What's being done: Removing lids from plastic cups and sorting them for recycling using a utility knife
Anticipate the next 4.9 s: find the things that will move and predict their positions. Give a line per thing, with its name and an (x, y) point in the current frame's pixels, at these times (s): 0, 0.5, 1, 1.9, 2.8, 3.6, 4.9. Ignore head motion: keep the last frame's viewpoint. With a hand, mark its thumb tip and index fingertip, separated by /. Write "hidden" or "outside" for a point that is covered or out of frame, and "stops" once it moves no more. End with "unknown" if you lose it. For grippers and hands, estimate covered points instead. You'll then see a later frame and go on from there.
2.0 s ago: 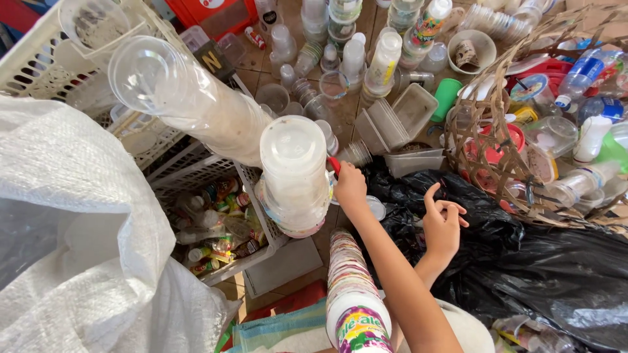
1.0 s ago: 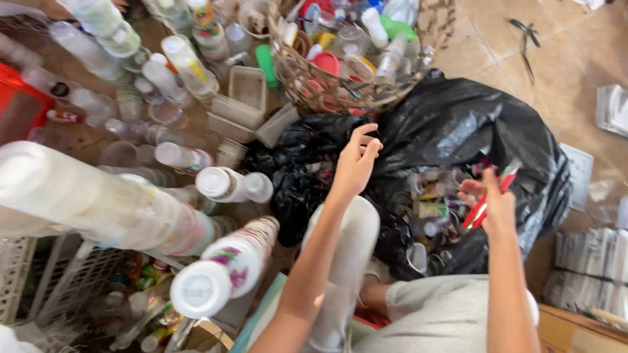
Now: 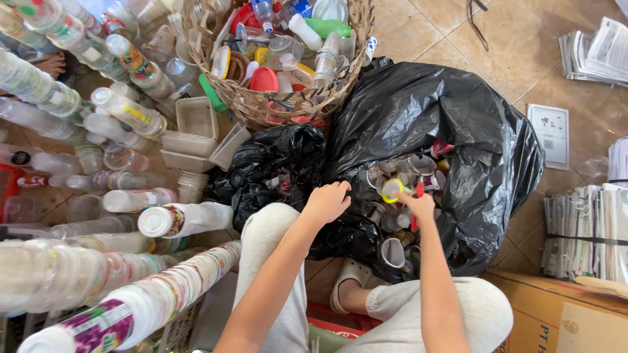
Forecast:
red utility knife: (418, 196) (401, 214) (352, 263) (337, 272) (342, 285) (346, 269) (338, 275)
white plastic cup with green and yellow label: (392, 191) (363, 206) (317, 212) (295, 232) (300, 235) (308, 230) (294, 227)
left hand: (348, 197)/(347, 190) (334, 162)/(362, 183) (309, 197)/(315, 182) (282, 221)/(281, 205) (295, 225)/(291, 207) (303, 217)/(298, 206) (269, 209)/(280, 198)
right hand: (396, 196)/(409, 200) (359, 234)/(386, 229) (350, 270)/(349, 281) (327, 280)/(338, 268) (331, 293)/(333, 259) (334, 269)/(341, 244) (327, 284)/(328, 256)

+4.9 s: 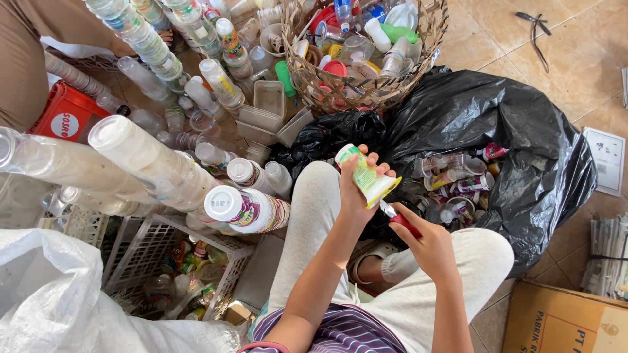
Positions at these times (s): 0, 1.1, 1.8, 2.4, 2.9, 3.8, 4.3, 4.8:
red utility knife: (400, 222) (432, 200) (407, 202) (411, 210) (419, 198) (410, 209) (404, 218) (413, 209)
white plastic cup with green and yellow label: (367, 176) (360, 175) (356, 172) (367, 176) (358, 171) (365, 173) (356, 186) (359, 185)
left hand: (352, 154)/(360, 149) (349, 151)/(352, 159) (342, 149)/(348, 157) (353, 152)/(358, 159) (330, 151)/(344, 149) (359, 155)/(349, 139) (364, 173)/(338, 169) (350, 174)/(332, 161)
right hand: (391, 227)/(393, 206) (419, 199)/(428, 186) (382, 195)/(388, 184) (390, 200)/(387, 200) (394, 188)/(397, 190) (412, 213)/(392, 202) (397, 223)/(395, 206) (410, 213)/(408, 189)

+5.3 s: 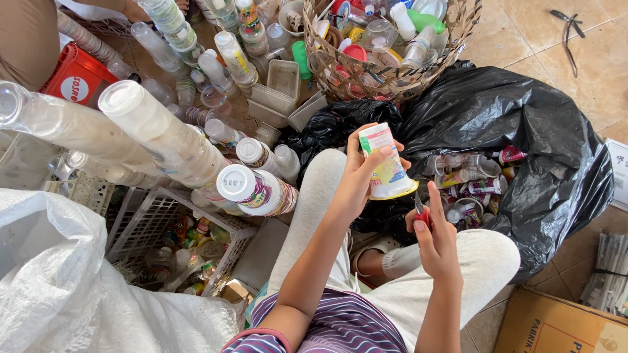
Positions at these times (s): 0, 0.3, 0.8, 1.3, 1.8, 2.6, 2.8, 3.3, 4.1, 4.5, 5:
red utility knife: (422, 215) (417, 224) (412, 227) (420, 219) (421, 226) (420, 239) (417, 248) (414, 251) (421, 232) (421, 226) (431, 227)
white plastic cup with green and yellow label: (386, 163) (388, 165) (389, 172) (400, 169) (390, 170) (394, 185) (393, 193) (395, 193) (390, 188) (391, 190) (390, 197)
left hand: (388, 151)/(373, 126) (393, 154)/(385, 128) (397, 161)/(392, 135) (389, 161)/(399, 131) (390, 157)/(391, 140) (403, 180)/(397, 147) (408, 197)/(402, 154) (411, 200)/(404, 155) (403, 186)/(378, 157) (410, 188)/(383, 162) (403, 189)/(378, 163)
right hand: (421, 222)/(430, 184) (414, 226)/(418, 189) (407, 234)/(409, 202) (415, 219)/(428, 185) (416, 229)/(436, 192) (404, 240)/(423, 218) (401, 251)/(416, 225) (397, 253)/(409, 229) (412, 238)/(434, 204) (413, 225)/(432, 192) (427, 228)/(443, 195)

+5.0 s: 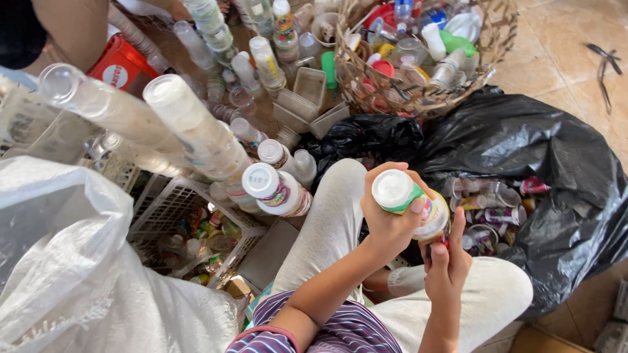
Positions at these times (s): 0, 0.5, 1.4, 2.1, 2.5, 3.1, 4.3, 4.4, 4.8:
red utility knife: (444, 241) (439, 241) (445, 231) (449, 238) (468, 242) (475, 203) (491, 251) stops
white plastic cup with green and yellow label: (410, 204) (408, 196) (404, 186) (414, 188) (416, 187) (418, 167) (465, 216) (471, 216) (460, 207)
left hand: (424, 198)/(402, 170) (418, 192)/(407, 157) (411, 181)/(409, 147) (424, 175)/(429, 173) (421, 162)/(446, 164) (413, 165)/(413, 121) (449, 264)/(462, 175) (453, 258)/(466, 180) (458, 260)/(472, 176)
right hand: (440, 242)/(459, 211) (446, 231)/(458, 201) (438, 235)/(465, 202) (429, 225)/(433, 223) (458, 224)/(460, 223) (446, 190)/(459, 176) (472, 229)/(486, 220) (478, 227)/(485, 224) (476, 227)/(492, 205)

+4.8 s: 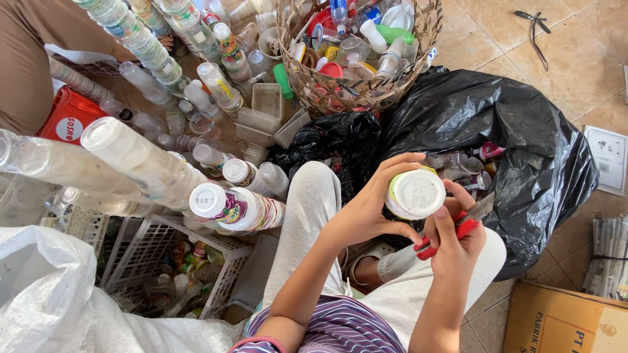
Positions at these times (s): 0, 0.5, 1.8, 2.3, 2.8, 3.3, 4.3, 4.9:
red utility knife: (455, 231) (429, 225) (427, 219) (432, 219) (436, 219) (441, 220) (447, 228) (445, 233)
white plastic cup with green and yellow label: (414, 194) (405, 184) (399, 185) (409, 197) (412, 197) (414, 195) (423, 204) (416, 199)
left hand: (423, 245)/(418, 164) (421, 228)/(399, 162) (421, 221)/(391, 164) (425, 232)/(400, 169) (423, 233)/(405, 171) (420, 238)/(407, 173) (418, 248)/(420, 186) (415, 244)/(415, 182)
right hand: (439, 208)/(449, 185) (430, 234)/(440, 186) (430, 222)/(408, 207) (437, 215)/(429, 202) (432, 221)/(424, 208) (440, 223)/(428, 213) (450, 230)/(435, 227) (448, 237)/(433, 235)

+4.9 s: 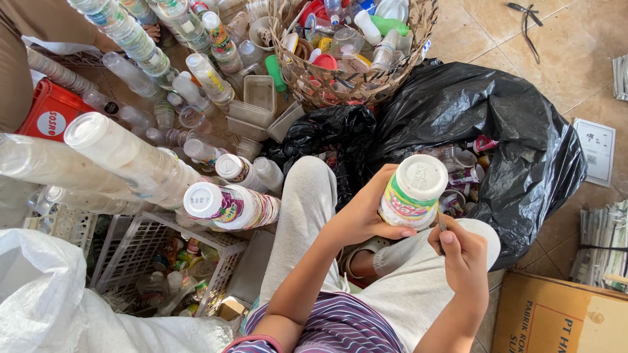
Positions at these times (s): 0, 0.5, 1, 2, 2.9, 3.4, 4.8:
red utility knife: (442, 226) (437, 228) (433, 216) (453, 226) (437, 206) (422, 169) (412, 196)
white plastic cup with green and yellow label: (413, 192) (419, 194) (414, 191) (403, 180) (404, 162) (371, 158) (386, 178)
left hand: (412, 237)/(412, 175) (413, 236)/(411, 174) (411, 233)/(408, 172) (401, 224)/(390, 166) (413, 205)/(381, 131) (386, 203)/(358, 130) (404, 206)/(373, 149)
right hand: (445, 230)/(429, 227) (438, 234)/(431, 222) (434, 221)/(430, 210) (433, 219)/(432, 200) (423, 189)/(421, 186) (403, 160)/(406, 162) (411, 200)/(414, 162)

